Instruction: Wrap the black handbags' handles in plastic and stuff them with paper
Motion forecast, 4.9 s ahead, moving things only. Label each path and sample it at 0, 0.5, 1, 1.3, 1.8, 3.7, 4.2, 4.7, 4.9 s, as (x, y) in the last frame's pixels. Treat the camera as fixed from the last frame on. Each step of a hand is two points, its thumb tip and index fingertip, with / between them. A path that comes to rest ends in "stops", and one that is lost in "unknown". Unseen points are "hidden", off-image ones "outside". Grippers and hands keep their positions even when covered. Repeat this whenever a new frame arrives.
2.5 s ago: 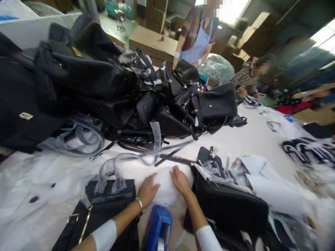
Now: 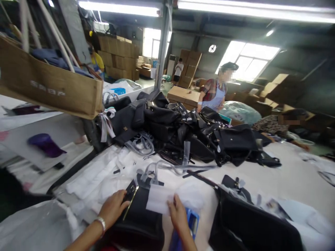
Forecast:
black handbag with gold zipper: (142, 218) (135, 212) (133, 214) (132, 214) (130, 208) (142, 204) (134, 206) stops
white wrapping sheet: (160, 199) (151, 197) (127, 198) (128, 195) (118, 192) (129, 191) (124, 191) (121, 189) (122, 188)
left hand: (126, 200)/(127, 197) (126, 193)/(128, 194) (125, 194)/(128, 195) (124, 189)/(127, 179) (117, 183)/(125, 183) (131, 188)/(131, 185) (127, 185)/(132, 183) (123, 179)/(130, 179) (124, 179)/(130, 179)
right hand: (168, 200)/(170, 195) (161, 194)/(161, 192) (133, 182)/(131, 181) (132, 190)/(133, 184) (127, 189)/(129, 183) unknown

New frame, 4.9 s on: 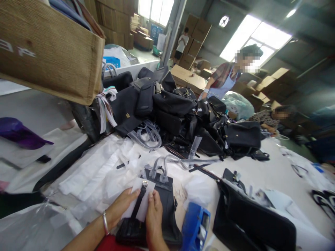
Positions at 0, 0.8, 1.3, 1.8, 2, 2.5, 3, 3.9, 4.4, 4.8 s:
left hand: (143, 190)/(147, 187) (142, 189)/(146, 185) (141, 188)/(145, 184) (143, 185)/(147, 185) (145, 183)/(148, 186) (142, 185)/(146, 184) (141, 185)/(146, 186) (138, 185)/(143, 183) (144, 192)/(147, 186) (146, 192)/(147, 192)
right hand: (152, 194)/(147, 191) (150, 196)/(146, 189) (150, 194)/(146, 190) (148, 194)/(145, 190) (148, 195)/(144, 190) (147, 195)/(144, 187) (145, 195)/(142, 188) (141, 191)/(142, 192) (144, 188)/(144, 188) (148, 186)/(148, 189)

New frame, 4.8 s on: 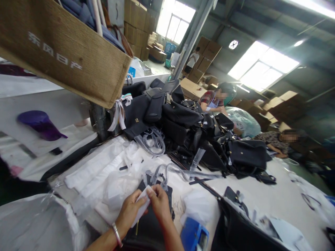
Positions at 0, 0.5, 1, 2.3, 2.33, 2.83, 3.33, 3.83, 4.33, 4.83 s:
black handbag with gold zipper: (148, 227) (151, 224) (153, 227) (161, 225) (161, 226) (160, 223) (161, 224) (152, 224) (151, 223) (151, 227)
white wrapping sheet: (142, 204) (151, 200) (151, 209) (150, 212) (151, 212) (149, 211) (151, 211) (152, 205) (144, 208) (144, 212)
left hand: (148, 196)/(148, 197) (148, 204)/(153, 204) (154, 205)/(155, 201) (160, 211)/(156, 209) (161, 211)/(156, 208) (159, 209)/(156, 207) (160, 205)/(158, 210) (158, 205)/(156, 209) (153, 199)/(154, 206) (156, 201)/(156, 209)
right hand: (150, 190)/(150, 195) (154, 194)/(155, 193) (159, 200)/(159, 197) outside outside outside outside (164, 206)/(159, 206) (158, 198)/(158, 196) (159, 197)/(156, 194)

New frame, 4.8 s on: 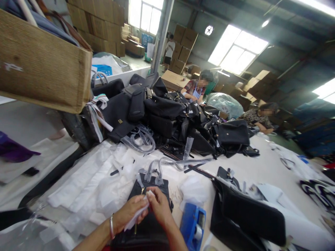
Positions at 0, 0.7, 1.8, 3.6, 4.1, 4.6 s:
black handbag with gold zipper: (147, 223) (151, 219) (157, 212) (152, 218) (147, 223) (143, 226)
white wrapping sheet: (138, 211) (137, 207) (143, 207) stops
left hand: (148, 197)/(150, 204) (139, 202)/(145, 202) (151, 216)/(147, 216) (146, 208)/(143, 212) (142, 214)/(141, 214) (140, 218)/(143, 215)
right hand: (152, 193)/(149, 191) (140, 209)/(143, 198) (146, 205)/(147, 204) unknown

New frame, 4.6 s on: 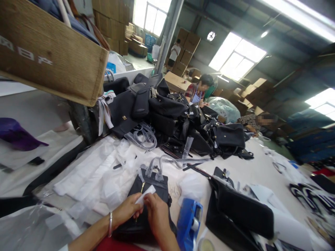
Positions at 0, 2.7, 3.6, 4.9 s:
black handbag with gold zipper: (147, 213) hidden (175, 180) (158, 212)
white wrapping sheet: (145, 196) (135, 192) stops
white wrapping sheet: hidden (198, 186) (202, 186) (158, 192)
right hand: (150, 203)/(145, 202) (208, 188)/(204, 188) (214, 183)/(210, 181) (172, 207)/(175, 203)

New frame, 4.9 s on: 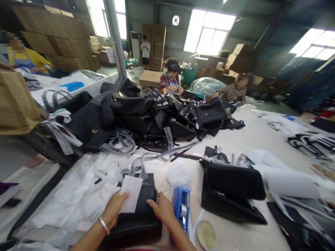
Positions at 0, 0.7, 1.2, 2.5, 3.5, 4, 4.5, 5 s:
black handbag with gold zipper: (137, 213) (129, 209) (132, 210) (137, 200) stops
white wrapping sheet: (130, 193) (147, 196) (155, 198) (157, 196) (158, 195) (159, 195) (157, 196) (161, 190)
left hand: (131, 193)/(133, 189) (153, 192)/(157, 190) (158, 193)/(162, 190) (158, 192)/(160, 190) (162, 187)/(164, 188) (165, 185)/(168, 190) (163, 187)/(163, 186) (165, 190)/(164, 187)
right hand: (153, 202)/(157, 197) (155, 202)/(153, 189) (165, 189)/(164, 180) (163, 185)/(162, 186) (167, 184)/(163, 185) (163, 185)/(165, 187) (162, 185)/(163, 186) (165, 184)/(167, 186)

